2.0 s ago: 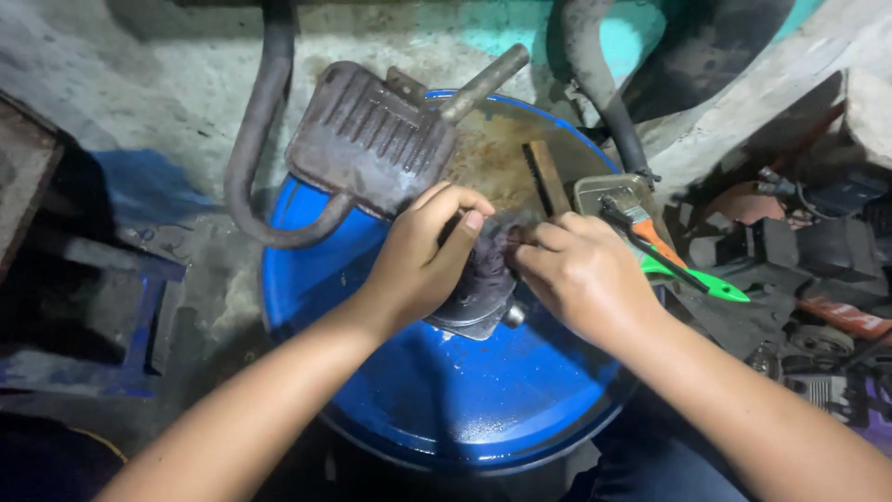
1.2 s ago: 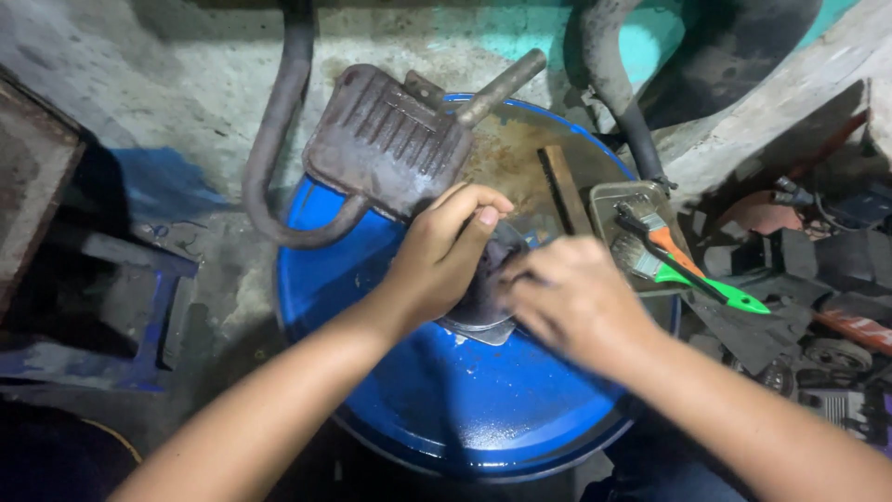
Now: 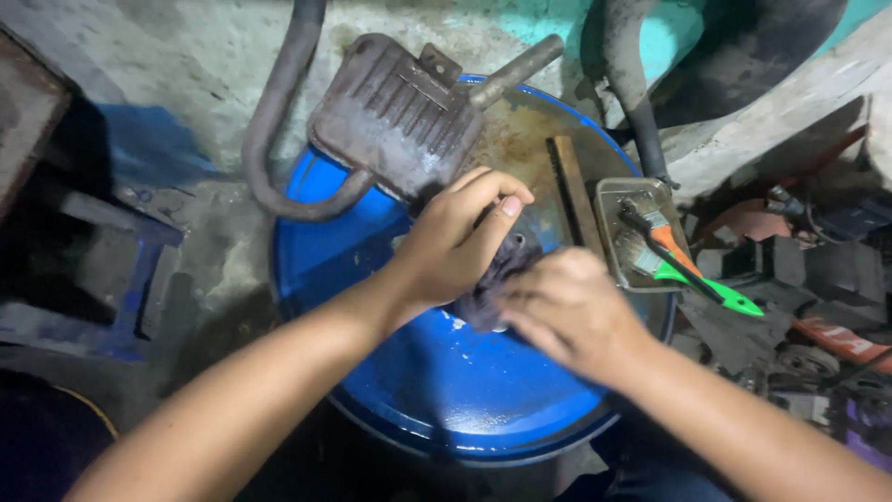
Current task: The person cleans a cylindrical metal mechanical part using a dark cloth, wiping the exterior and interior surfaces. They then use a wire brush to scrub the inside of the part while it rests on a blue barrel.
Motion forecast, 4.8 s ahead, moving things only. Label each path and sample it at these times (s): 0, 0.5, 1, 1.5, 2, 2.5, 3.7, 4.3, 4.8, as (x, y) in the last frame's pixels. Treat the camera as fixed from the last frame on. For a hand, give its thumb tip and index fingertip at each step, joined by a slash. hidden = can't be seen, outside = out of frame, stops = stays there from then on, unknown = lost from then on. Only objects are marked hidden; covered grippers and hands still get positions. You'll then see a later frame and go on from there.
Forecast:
dark cloth: (495, 286) (509, 267) (492, 279) (449, 258) (431, 260) (492, 234) (475, 233) (509, 201) (568, 155)
left hand: (514, 194)/(533, 198) (516, 195)/(533, 199) (505, 184)/(533, 192) (411, 113)/(457, 131) (429, 126)/(476, 155) (436, 132)/(477, 150) (438, 145)/(471, 152) (444, 155)/(467, 162) (515, 212)/(507, 118)
right hand: (502, 316)/(501, 310) (516, 300)/(510, 292) (496, 313)/(495, 305) (435, 274)/(435, 268) (456, 293)/(456, 277) (547, 261)/(534, 241) (463, 291)/(475, 186) (533, 165)/(538, 172) (624, 116)/(594, 119)

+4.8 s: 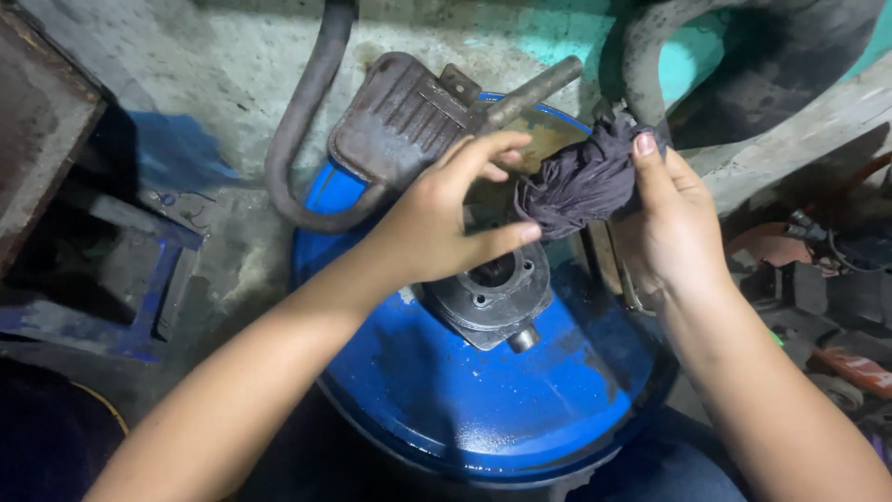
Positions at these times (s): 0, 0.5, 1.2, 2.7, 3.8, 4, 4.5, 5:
dark cloth: (585, 179) (552, 163) (449, 105) (400, 113) stops
thin black brush: hidden hidden hidden (680, 262) (672, 249) (631, 265) (668, 256) (679, 254)
left hand: (531, 234)/(526, 142) (511, 166)/(509, 140) (398, 86)/(405, 63) (346, 113)/(356, 83) (449, 292)/(422, 214) (432, 271)/(425, 222) (431, 306)/(415, 251) (404, 317)/(396, 274)
right hand: (643, 141)/(612, 143) (623, 152)/(570, 138) (641, 177)/(608, 141) (685, 267)/(699, 265) (677, 256)/(680, 249) (651, 275)/(656, 269) (675, 287)/(650, 249) (695, 274)/(688, 253)

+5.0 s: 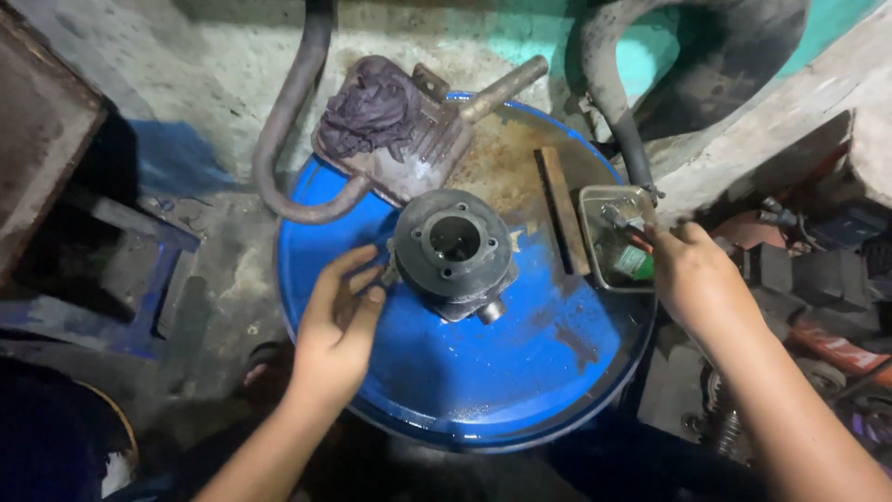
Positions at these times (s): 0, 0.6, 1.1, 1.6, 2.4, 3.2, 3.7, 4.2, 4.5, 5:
wooden-handled wire brush: (562, 211) (562, 211) (558, 195) (570, 202) (594, 217) (633, 265) (618, 248) (566, 260) (550, 249) (627, 196)
thin black brush: (631, 230) (613, 219) (624, 229) stops
left hand: (377, 291)/(370, 253) (383, 282)/(384, 252) (373, 287)/(376, 260) (363, 280)/(373, 257) (374, 292)/(386, 276) (367, 297)/(382, 282) stops
right hand: (656, 253)/(649, 233) (573, 264)/(590, 257) (568, 262)/(587, 244) (583, 249)/(596, 242) (652, 222)/(636, 243) (676, 227)/(672, 233) (640, 263)/(640, 243) (591, 322)/(597, 260) (553, 297)/(576, 232) (635, 248)/(630, 199)

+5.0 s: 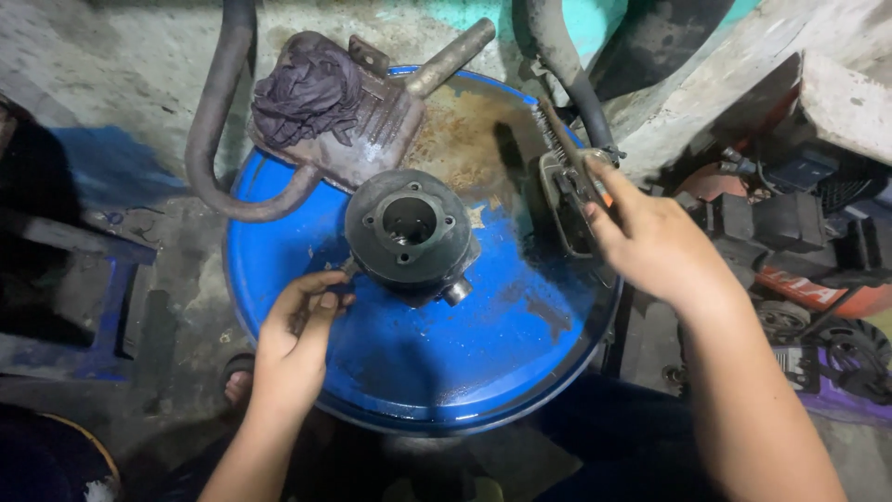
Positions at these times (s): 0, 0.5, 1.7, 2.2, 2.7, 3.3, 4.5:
wooden-handled wire brush: (571, 156) (538, 263) (383, 311) (391, 317) stops
green-handled paintbrush: (629, 237) (629, 237) (629, 237) (639, 206) (676, 197) (607, 196) (586, 223)
left hand: (331, 293)/(342, 276) (358, 325)/(375, 319) (403, 327)/(407, 299) stops
right hand: (592, 211)/(584, 161) (572, 286)/(579, 242) (635, 241)/(664, 220) (623, 224)/(627, 204) (637, 212)/(635, 200) (598, 221)/(578, 186) (606, 243)/(633, 216)

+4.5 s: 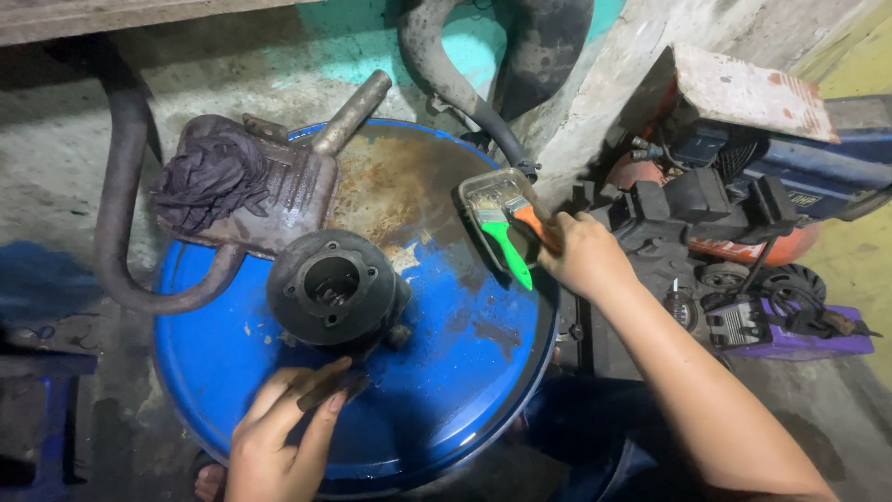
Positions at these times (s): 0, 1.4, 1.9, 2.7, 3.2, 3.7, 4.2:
orange-handled paintbrush: (527, 216) (546, 194) (533, 198) (547, 176) (556, 185) (540, 203) (550, 203)
right hand: (540, 254)/(559, 223) (578, 202)/(570, 206) (564, 218)/(552, 193) (592, 192)/(580, 182) (595, 198)/(582, 188) (566, 205)/(561, 205) (597, 196)/(584, 207)

